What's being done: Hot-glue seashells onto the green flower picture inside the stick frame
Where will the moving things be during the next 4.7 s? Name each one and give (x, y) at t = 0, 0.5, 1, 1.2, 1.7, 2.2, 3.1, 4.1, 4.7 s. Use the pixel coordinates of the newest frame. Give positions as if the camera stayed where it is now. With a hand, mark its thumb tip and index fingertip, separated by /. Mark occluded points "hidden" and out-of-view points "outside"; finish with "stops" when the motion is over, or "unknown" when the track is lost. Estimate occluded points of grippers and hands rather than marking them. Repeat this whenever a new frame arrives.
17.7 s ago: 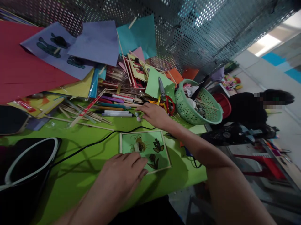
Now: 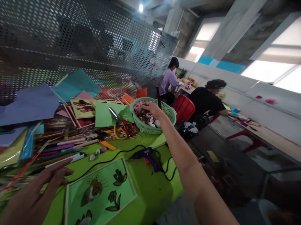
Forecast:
small whitish seashell: hidden (100, 148) (60, 170) (59, 171) (62, 171) (61, 175) (64, 171) (66, 171) (68, 171)
small red scrap: hidden (102, 148) (64, 168) (62, 168) (66, 172) (64, 174) (68, 171) hidden hidden
right hand: (139, 106)/(140, 108) (99, 153)/(101, 148) (72, 169)/(68, 168) (67, 171)/(64, 167) (69, 170)/(66, 173) (68, 171)/(66, 175) (76, 170)/(79, 171) (72, 169)/(81, 171) (76, 171)/(81, 172)

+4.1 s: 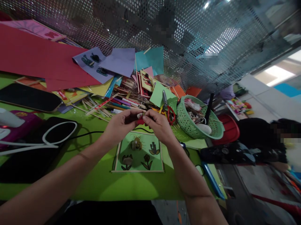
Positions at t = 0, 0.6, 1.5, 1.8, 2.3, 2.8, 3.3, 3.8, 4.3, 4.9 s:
left hand: (146, 122)/(144, 114) (144, 118)/(143, 113) (143, 119)/(141, 113) (143, 119)/(142, 112) (144, 122)/(141, 115) (144, 124)/(142, 115) (142, 118)/(140, 112) stops
right hand: (142, 117)/(145, 122) (143, 120)/(145, 123) (144, 120)/(145, 123) (141, 119)/(144, 124) (139, 120)/(140, 125) (140, 120)/(139, 125) (140, 119)/(144, 125) (139, 120)/(143, 125) (140, 120)/(144, 125) (139, 120)/(141, 126)

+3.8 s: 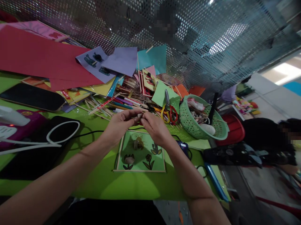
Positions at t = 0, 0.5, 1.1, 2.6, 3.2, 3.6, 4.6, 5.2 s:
small whitish seashell: (140, 116) (141, 116) (140, 116) (139, 115) (141, 118) (141, 117) (143, 119) (148, 125)
small red scrap: hidden hidden hidden hidden hidden (148, 122) (164, 130) hidden
left hand: (144, 118)/(142, 113) (145, 119)/(143, 114) (145, 119)/(142, 113) (142, 115)/(141, 112) (147, 120)/(148, 114) (146, 119)/(147, 113) (146, 122)/(147, 115) (151, 129)/(151, 121)
right hand: (141, 119)/(145, 125) (142, 120)/(146, 125) (141, 120)/(143, 125) (140, 118)/(143, 123) (146, 119)/(147, 124) (146, 116)/(147, 121) (163, 122)/(163, 131) (199, 184)/(191, 180)

